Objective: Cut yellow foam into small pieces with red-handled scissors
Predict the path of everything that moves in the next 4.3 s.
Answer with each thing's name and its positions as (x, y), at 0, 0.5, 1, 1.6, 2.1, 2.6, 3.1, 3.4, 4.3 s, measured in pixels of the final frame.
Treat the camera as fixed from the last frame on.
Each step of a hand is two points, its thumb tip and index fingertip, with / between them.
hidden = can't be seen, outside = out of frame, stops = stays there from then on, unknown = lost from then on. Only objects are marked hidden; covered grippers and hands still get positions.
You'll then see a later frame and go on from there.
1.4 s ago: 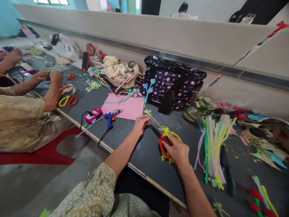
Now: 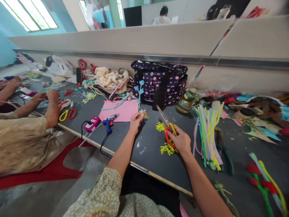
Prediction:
scissors with red and yellow handles: (168, 127) (176, 125) (179, 124) (179, 124) (178, 126) (172, 128) (161, 130) stops
small yellow foam piece: hidden hidden hidden hidden (172, 140) (152, 117) (144, 113) stops
left hand: (144, 115)/(144, 116) (158, 126)/(159, 123) (157, 123)/(158, 122) (176, 142)/(171, 141) (174, 141)/(169, 142) (152, 120)/(152, 117) (145, 116)/(144, 113) stops
right hand: (168, 131)/(172, 126) (176, 126)/(174, 126) (177, 125)/(176, 126) (177, 126)/(176, 126) (176, 126)/(176, 127) (172, 130)/(172, 127) (161, 137)/(166, 129) stops

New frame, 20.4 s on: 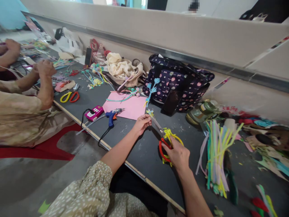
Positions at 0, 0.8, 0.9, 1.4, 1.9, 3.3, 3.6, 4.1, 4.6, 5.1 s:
scissors with red and yellow handles: (165, 136) (164, 136) (164, 136) (168, 133) (169, 134) (159, 145) (148, 143) stops
small yellow foam piece: (150, 116) (150, 116) (150, 116) (150, 117) (153, 121) hidden hidden hidden hidden hidden
left hand: (152, 119)/(150, 118) (152, 119)/(150, 118) (152, 119)/(150, 118) (151, 118)/(149, 117) (154, 125)/(153, 124) (158, 141)/(156, 144) (144, 136)/(143, 139) (141, 134)/(142, 135) stops
right hand: (163, 143)/(169, 137) (163, 143)/(167, 140) (163, 143)/(167, 140) (167, 141)/(173, 136) (169, 139)/(175, 139) (164, 152)/(168, 151) (148, 150)/(150, 148) (158, 125)/(159, 122) (153, 114)/(153, 115) (150, 111)/(150, 111)

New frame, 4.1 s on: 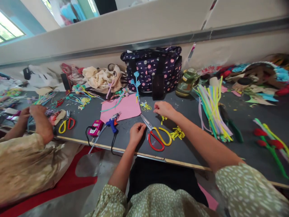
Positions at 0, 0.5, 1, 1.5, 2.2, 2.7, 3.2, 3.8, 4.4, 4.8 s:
clump of pale yellow-green trimmings: (146, 106) (145, 106) (145, 106) (147, 105) (144, 102) (149, 101) (150, 106) (146, 111) (144, 107) (152, 110)
right hand: (155, 111)/(156, 109) (148, 105)/(148, 106) (144, 103)/(144, 104) (147, 105)/(147, 105) (143, 102)/(144, 103) (147, 101)/(147, 101) (149, 106)/(149, 107) (146, 110)/(146, 112) (145, 108)/(144, 110) (152, 110)/(150, 108)

